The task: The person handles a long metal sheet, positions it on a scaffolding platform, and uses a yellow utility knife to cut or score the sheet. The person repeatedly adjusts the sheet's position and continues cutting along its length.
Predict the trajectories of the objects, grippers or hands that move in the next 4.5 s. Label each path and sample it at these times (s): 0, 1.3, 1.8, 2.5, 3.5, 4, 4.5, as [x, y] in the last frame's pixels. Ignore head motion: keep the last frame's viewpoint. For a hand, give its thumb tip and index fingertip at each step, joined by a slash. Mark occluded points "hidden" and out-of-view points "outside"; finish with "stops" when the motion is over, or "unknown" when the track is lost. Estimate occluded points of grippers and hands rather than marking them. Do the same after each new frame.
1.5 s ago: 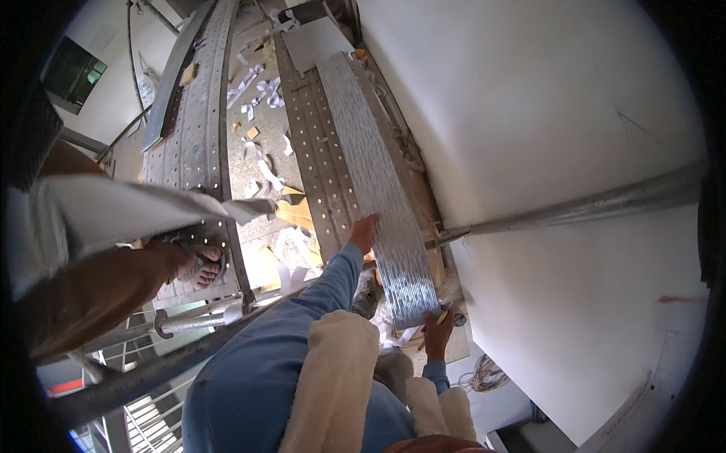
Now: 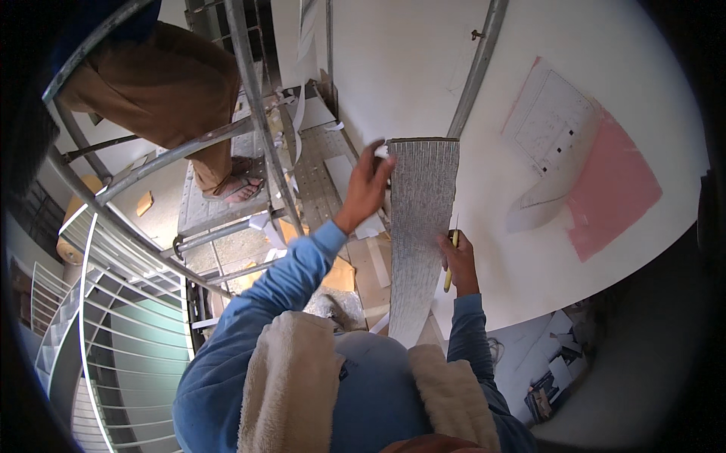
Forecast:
long silver foil-faced sheet: [420, 232] [444, 253] [396, 238] [389, 244] [390, 253] [366, 221] [336, 187]
yellow utility knife: [453, 251] [473, 257] [437, 242] [494, 352] [494, 355] [450, 352] [399, 253]
left hand: [392, 161]/[388, 150] [358, 213]/[356, 202] [393, 256]/[394, 263] [341, 172]/[336, 162] [352, 219]/[350, 204] [346, 183]/[349, 187] [298, 221]/[296, 221]
right hand: [439, 236]/[445, 243] [462, 241]/[468, 250] [423, 231]/[434, 224] [479, 350]/[482, 343] [491, 352]/[497, 344] [450, 336]/[451, 323] [397, 242]/[399, 234]

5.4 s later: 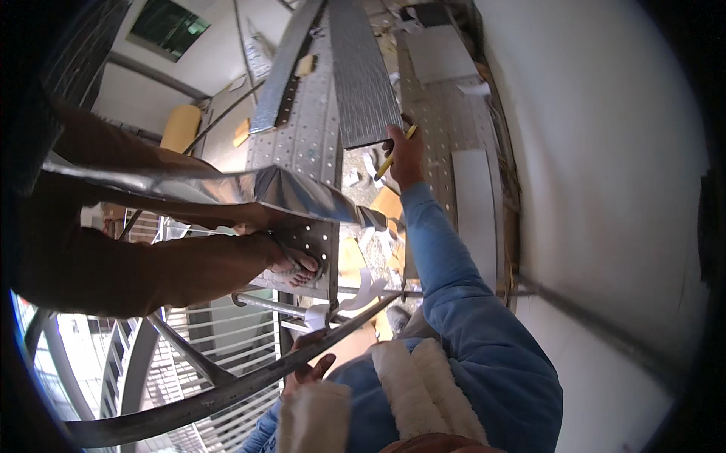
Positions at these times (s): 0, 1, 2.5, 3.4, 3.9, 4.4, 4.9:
long silver foil-faced sheet: [358, 62] [334, 57] stops
long silver foil-faced sheet: [285, 59] [279, 44] [479, 285] [460, 411] [473, 408] [486, 418] outside
yellow utility knife: [396, 151] [290, 137] [474, 393] outside outside outside hidden
left hand: [335, 355]/[322, 337] [348, 347]/[339, 339] [356, 322]/[346, 303] [454, 400]/[459, 390] [464, 397]/[470, 383] [465, 400]/[475, 394] outside
right hand: [391, 128]/[398, 122] [276, 114]/[285, 123] [474, 387]/[484, 367] outside outside outside unknown

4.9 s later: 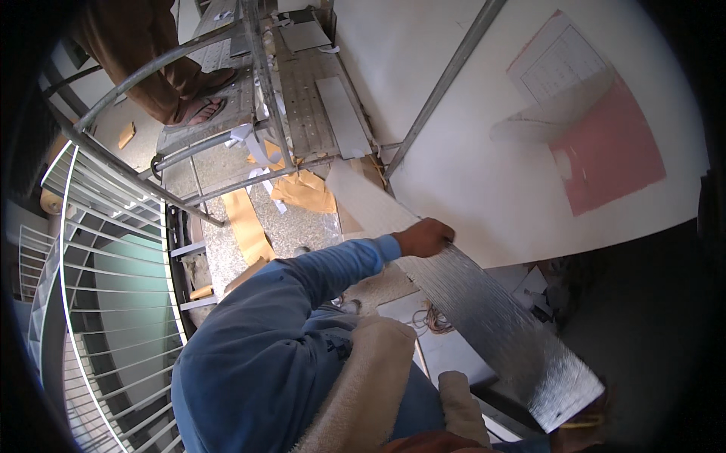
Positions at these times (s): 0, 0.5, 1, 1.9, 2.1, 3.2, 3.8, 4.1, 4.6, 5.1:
long silver foil-faced sheet: [459, 283] [425, 216] [332, 125] [329, 99] [330, 100] [328, 105] [328, 103] [327, 94] [323, 89] [333, 88]
yellow utility knife: [581, 425] [461, 316] [376, 239] [353, 161] [357, 145] [372, 149] [362, 165] [357, 149] [386, 219] [380, 166]
left hand: [443, 242]/[447, 240] [457, 224]/[455, 219] [346, 108]/[345, 107] [349, 138]/[340, 120] [347, 138]/[340, 120] [348, 139]/[341, 121] [349, 138]/[342, 120] [348, 138]/[341, 121] [334, 129]/[307, 125] [342, 122]/[337, 131]
right hand: [587, 399]/[605, 386] [493, 390]/[497, 385] [384, 219]/[384, 224] [353, 148]/[354, 151] [354, 142]/[355, 144] [371, 151]/[374, 152] [362, 165]/[367, 166] [357, 153]/[362, 153] [379, 223]/[383, 225] [379, 155]/[376, 163]

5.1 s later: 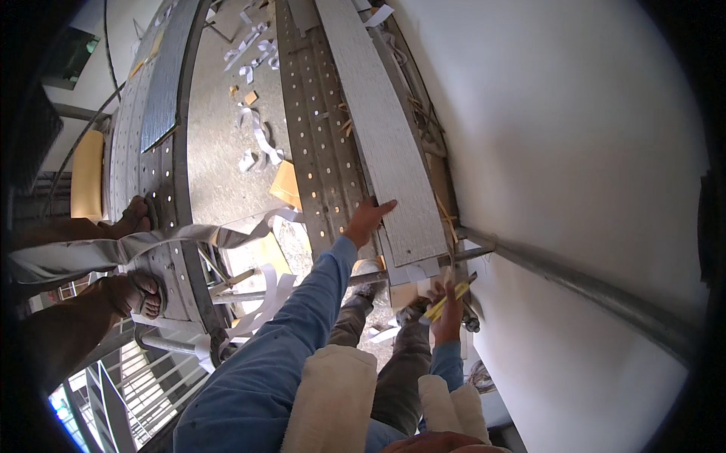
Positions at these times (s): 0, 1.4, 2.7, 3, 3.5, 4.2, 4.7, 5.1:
long silver foil-faced sheet: [377, 119] [454, 269] [427, 380] [391, 340] [381, 244] [387, 211] [384, 218] [383, 203]
yellow utility knife: [447, 300] [460, 427] outside [416, 423] [435, 320] [436, 314] [442, 318] [410, 170]
left hand: [395, 203]/[386, 207] [424, 231]/[443, 228] [410, 424]/[417, 410] [379, 326]/[385, 320] [368, 218]/[359, 213] [377, 206]/[355, 195] [392, 181]/[378, 143] [395, 184]/[379, 135]
right hand: [449, 284]/[443, 283] [473, 421]/[479, 416] outside [406, 423]/[412, 415] [421, 326]/[426, 332] [424, 314]/[426, 325] [434, 321]/[440, 326] [408, 185]/[416, 175]

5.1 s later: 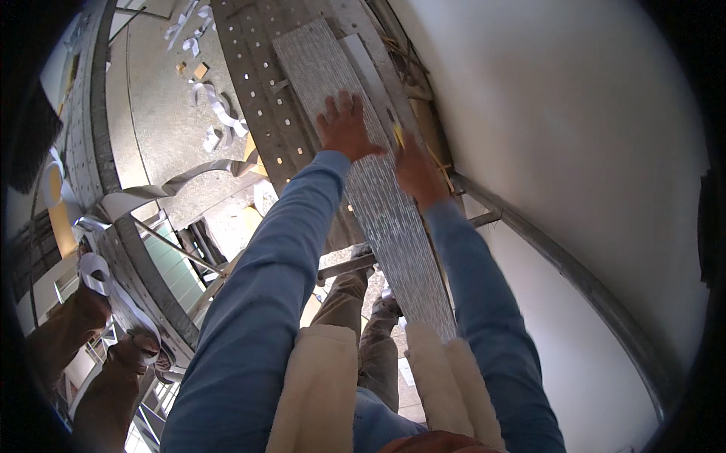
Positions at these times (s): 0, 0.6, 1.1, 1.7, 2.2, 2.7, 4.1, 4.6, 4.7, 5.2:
long silver foil-faced sheet: [370, 176] [368, 166] [373, 185] [369, 179] [372, 182] [370, 180] [389, 225] stops
yellow utility knife: [398, 134] [361, 77] [383, 129] [364, 81] [386, 134] [366, 80] [406, 168] [435, 252] [443, 271] [406, 176]
left hand: [381, 152]/[355, 95] [382, 157]/[361, 96] [380, 152]/[354, 93] [379, 153]/[357, 95] [382, 152]/[357, 95] [383, 154]/[359, 94] [395, 194]/[374, 140] unknown
right hand: [398, 153]/[406, 138] [364, 89]/[371, 83] [389, 144]/[392, 136] [370, 94]/[375, 86] [392, 152]/[398, 140] [372, 96]/[378, 91] [408, 185]/[414, 173] [438, 263]/[442, 244] [444, 271]/[449, 255] [408, 192]/[416, 180]

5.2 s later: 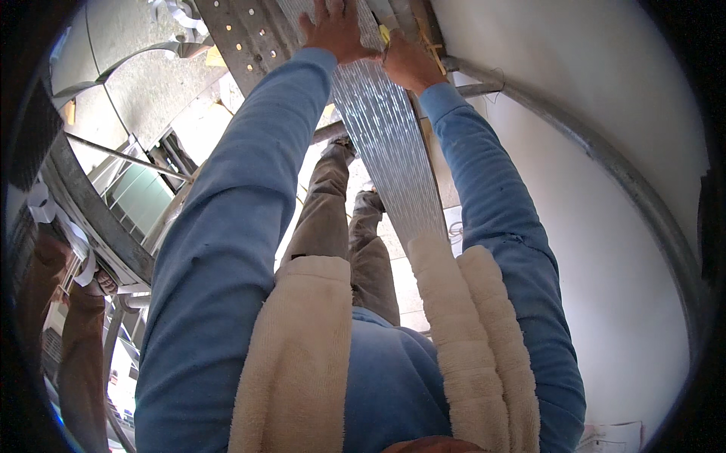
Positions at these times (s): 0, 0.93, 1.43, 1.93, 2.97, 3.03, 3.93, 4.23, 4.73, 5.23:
long silver foil-faced sheet: [368, 91] hidden hidden [354, 75] [308, 5] [308, 6] [310, 2] outside outside outside
yellow utility knife: [385, 35] [387, 40] [447, 125] [436, 150] [432, 81] [432, 88] [458, 99] [418, 146] [426, 98] outside
right hand: [387, 52]/[397, 41] [392, 54]/[398, 45] [443, 147]/[453, 136] [419, 161]/[423, 156] [413, 72]/[419, 66] [412, 90]/[418, 83] [442, 106]/[449, 103] [399, 138]/[406, 136] [405, 96]/[418, 93] outside

